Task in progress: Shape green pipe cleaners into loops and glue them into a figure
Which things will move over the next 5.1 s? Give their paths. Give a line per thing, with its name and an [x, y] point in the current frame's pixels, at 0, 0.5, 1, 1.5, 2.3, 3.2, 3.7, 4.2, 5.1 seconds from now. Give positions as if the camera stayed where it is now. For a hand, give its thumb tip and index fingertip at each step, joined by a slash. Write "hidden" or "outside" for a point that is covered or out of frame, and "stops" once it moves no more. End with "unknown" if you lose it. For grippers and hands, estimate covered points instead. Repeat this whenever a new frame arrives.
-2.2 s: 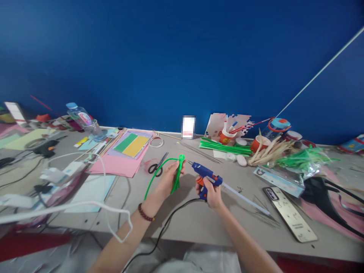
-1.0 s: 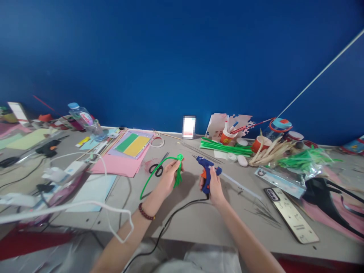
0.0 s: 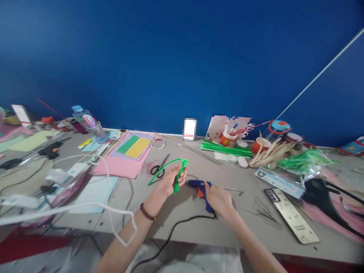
green pipe cleaner figure: [181, 171] [180, 168] [184, 174] [186, 177] [190, 170] [190, 173] [189, 170] [188, 171] [192, 174]
left hand: [182, 165]/[185, 170] [182, 163]/[184, 168] [187, 169]/[188, 176] [189, 172]/[190, 180] [189, 170]/[188, 171] [192, 174]/[192, 173] [188, 171]/[189, 172] unknown
right hand: [206, 183]/[209, 196] [208, 207]/[207, 196] [207, 191]/[205, 188] [196, 177]/[192, 176] [193, 173]/[192, 173] [196, 176]/[195, 177] [190, 186]/[185, 181] [192, 176]/[192, 173] [190, 177]/[190, 175]

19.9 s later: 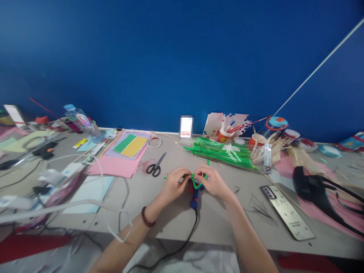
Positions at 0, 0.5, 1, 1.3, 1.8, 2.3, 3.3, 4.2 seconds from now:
green pipe cleaner figure: [194, 179] [194, 178] [194, 178] [194, 177] [190, 171] [188, 178] stops
left hand: [189, 176]/[192, 177] [189, 176]/[192, 177] [188, 177]/[192, 176] [188, 175]/[191, 176] [188, 171]/[187, 171] [189, 175]/[188, 175] [189, 172]/[187, 173] [190, 174]/[189, 171]
right hand: [195, 175]/[196, 180] [196, 175]/[196, 180] [195, 172]/[195, 176] [195, 173]/[194, 177] [197, 171]/[195, 168] [192, 176]/[192, 178] [192, 173]/[191, 175] [195, 172]/[194, 172]

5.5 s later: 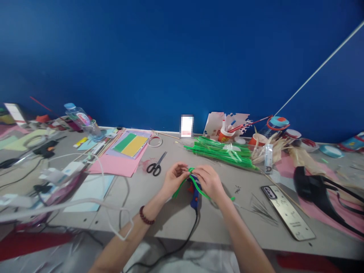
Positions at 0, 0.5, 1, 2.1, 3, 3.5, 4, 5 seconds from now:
left hand: [191, 174]/[188, 168] [190, 173]/[188, 171] [188, 175]/[187, 174] [190, 176]/[192, 178] [187, 174]/[188, 174] [188, 175]/[191, 175] [181, 171]/[186, 169] [188, 176]/[189, 176]

